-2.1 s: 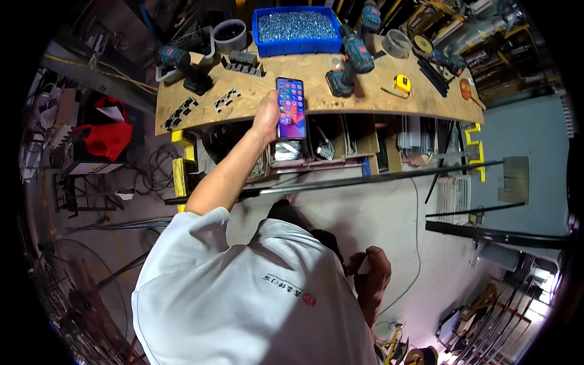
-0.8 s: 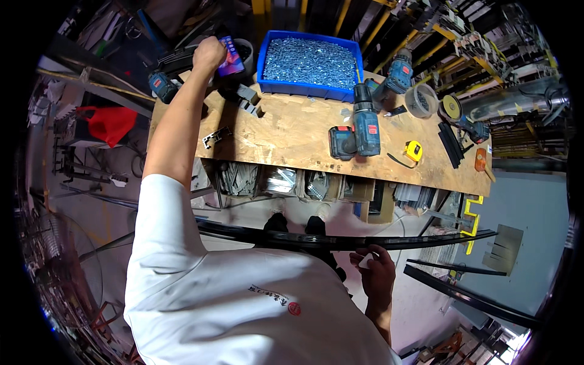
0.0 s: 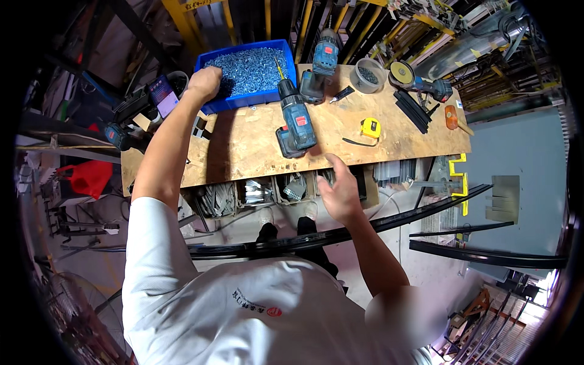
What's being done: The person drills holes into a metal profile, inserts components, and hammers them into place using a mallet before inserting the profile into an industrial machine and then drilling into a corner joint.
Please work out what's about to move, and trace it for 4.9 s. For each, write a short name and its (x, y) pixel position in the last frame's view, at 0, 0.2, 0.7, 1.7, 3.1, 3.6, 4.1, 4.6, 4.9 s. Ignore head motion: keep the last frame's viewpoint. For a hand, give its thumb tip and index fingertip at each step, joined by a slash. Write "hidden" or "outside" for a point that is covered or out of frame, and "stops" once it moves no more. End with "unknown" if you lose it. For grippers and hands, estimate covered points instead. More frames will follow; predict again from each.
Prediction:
blue cordless drill with yellow bit: (297, 122) (298, 121) (332, 156) (304, 221) (373, 327) (359, 318) (333, 322) (314, 322) (314, 307)
long black metal profile: (324, 238) (324, 238) (324, 238) (324, 238) (324, 238) (324, 238) (303, 241) (308, 239) (296, 241)
small silver screw: hidden hidden hidden (227, 133) (288, 285) (319, 268) (304, 269) (288, 269) (290, 260)
left hand: (213, 80)/(215, 81) (211, 79)/(212, 81) (223, 79)/(224, 82) (224, 127)/(226, 135) (285, 281)/(289, 282) (285, 270)/(282, 263) (277, 249)/(274, 240) (280, 249)/(275, 241) (282, 250)/(275, 246)
right hand: (325, 177)/(332, 153) (297, 151)/(306, 130) (317, 169)/(319, 150) (298, 232)/(300, 214) (353, 322)/(357, 306) (349, 317)/(361, 295) (335, 319)/(345, 299) (319, 318)/(327, 298) (324, 307)/(328, 285)

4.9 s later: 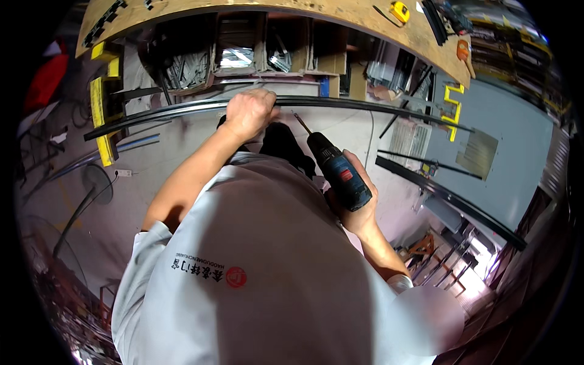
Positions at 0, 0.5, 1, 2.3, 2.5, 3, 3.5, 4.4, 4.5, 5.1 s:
blue cordless drill with yellow bit: (342, 175) (350, 150) (353, 138) (363, 138) (367, 139) (347, 136) (371, 145) (346, 202) (343, 203) (329, 194)
long black metal profile: (297, 100) (293, 103) (293, 101) (312, 106) (315, 106) (321, 106) (305, 103) (340, 103) stops
left hand: (275, 111)/(267, 104) (277, 111)/(267, 103) (281, 107)/(272, 101) (282, 109)/(277, 106) (283, 110)/(278, 106) (285, 112)/(279, 109) (286, 113)/(279, 106) outside outside outside
right hand: (334, 188)/(347, 153) (348, 167)/(349, 126) (355, 157)/(347, 114) (365, 146)/(343, 111) (364, 145)/(349, 118) (339, 130)/(333, 119) (375, 158)/(357, 114) (340, 211)/(362, 193) (335, 213)/(358, 196) (311, 212)/(343, 184)

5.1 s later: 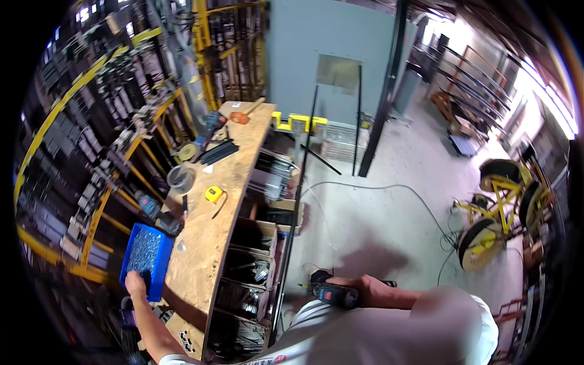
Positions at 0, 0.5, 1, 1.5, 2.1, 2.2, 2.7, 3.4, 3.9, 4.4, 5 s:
blue cordless drill with yellow bit: (332, 293) (345, 295) (312, 301) (340, 303) (330, 299) (322, 302) outside outside outside outside outside
long black metal profile: (288, 242) (288, 242) (288, 242) (288, 242) (288, 242) (288, 242) (273, 299) (269, 310) (275, 306) (279, 298) (276, 293)
left hand: (137, 276)/(137, 278) (129, 264)/(128, 269) (224, 312)/(232, 317) (288, 349)/(293, 347) (276, 337)/(281, 334) (269, 343)/(275, 341) (278, 360)/(265, 362) (268, 361)/(270, 363) outside stops
right hand: (342, 305)/(328, 282) (352, 310)/(343, 287) (325, 309)/(296, 289) (345, 302)/(319, 306) (334, 297)/(307, 301) (327, 302)/(300, 304) outside outside outside outside outside

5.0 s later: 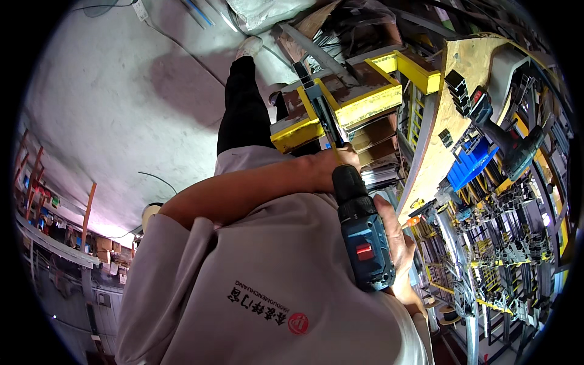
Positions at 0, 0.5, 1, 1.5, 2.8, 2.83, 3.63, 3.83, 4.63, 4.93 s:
blue cordless drill with yellow bit: (363, 235) (368, 238) (368, 249) (364, 246) (431, 253) (432, 251) (437, 212) (438, 207) (454, 195) (454, 195)
long black metal profile: (336, 139) (343, 146) (344, 154) (345, 160) (327, 168) (328, 167) (318, 147) (320, 148) (352, 164) (355, 182)
left hand: (339, 187)/(338, 177) (352, 190)/(347, 183) (346, 192)/(339, 184) (346, 191)/(341, 184) (316, 154)/(317, 141) (317, 154)/(321, 143) (336, 158)/(326, 167) (343, 152)/(329, 168) (371, 170)/(351, 175) (379, 205)/(363, 205)
right hand: (367, 231)/(370, 201) (385, 201)/(363, 216) (364, 245)/(367, 229) (362, 259)/(373, 216) (415, 232)/(428, 235) (418, 229)/(430, 234) (431, 200)/(435, 217) (434, 194)/(435, 210) (405, 219)/(415, 219) (359, 222)/(363, 219)

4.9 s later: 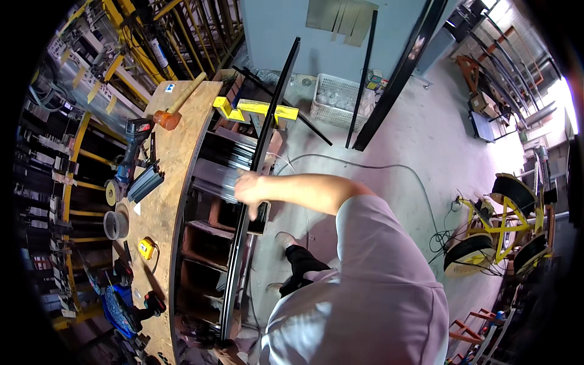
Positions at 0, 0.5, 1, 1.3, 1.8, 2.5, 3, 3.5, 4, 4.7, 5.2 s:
long black metal profile: (245, 212) (248, 222) (422, 267) (449, 245) (452, 141) (441, 80) (438, 7) (433, 2) (432, 1) (435, 14) (432, 7)
left hand: (202, 341)/(218, 338) outside outside outside (473, 140)/(467, 155) (450, 60)/(442, 63) (425, 30)/(421, 30) (420, 25)/(413, 23) (420, 23)/(414, 22) (419, 30)/(413, 23) (381, 133)/(376, 136)
right hand: (251, 215)/(248, 198) (244, 207)/(246, 204) (373, 235)/(366, 234) (391, 228)/(384, 226) (399, 166)/(393, 155) (392, 128)/(389, 123) (427, 54)/(428, 50) (422, 41)/(426, 43) (423, 37)/(425, 43) (424, 40)/(427, 44) (432, 141)/(432, 143)

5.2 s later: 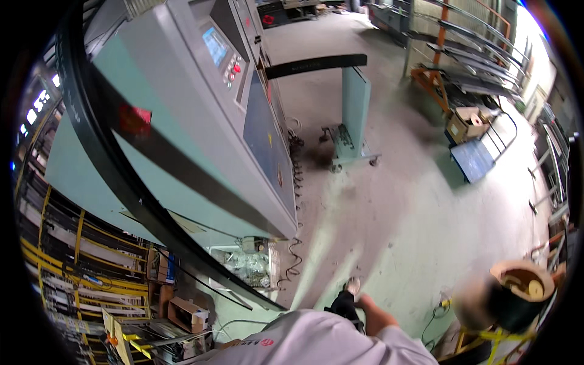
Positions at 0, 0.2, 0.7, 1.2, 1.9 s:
left hand: (250, 338)/(247, 339) (263, 325)/(261, 327) (327, 210)/(327, 212) (315, 156)/(315, 158) (289, 91)/(288, 93)
right hand: (351, 302)/(356, 299) (400, 313)/(403, 314) (350, 210)/(352, 210) (369, 96)/(366, 103) (373, 68)/(372, 71)

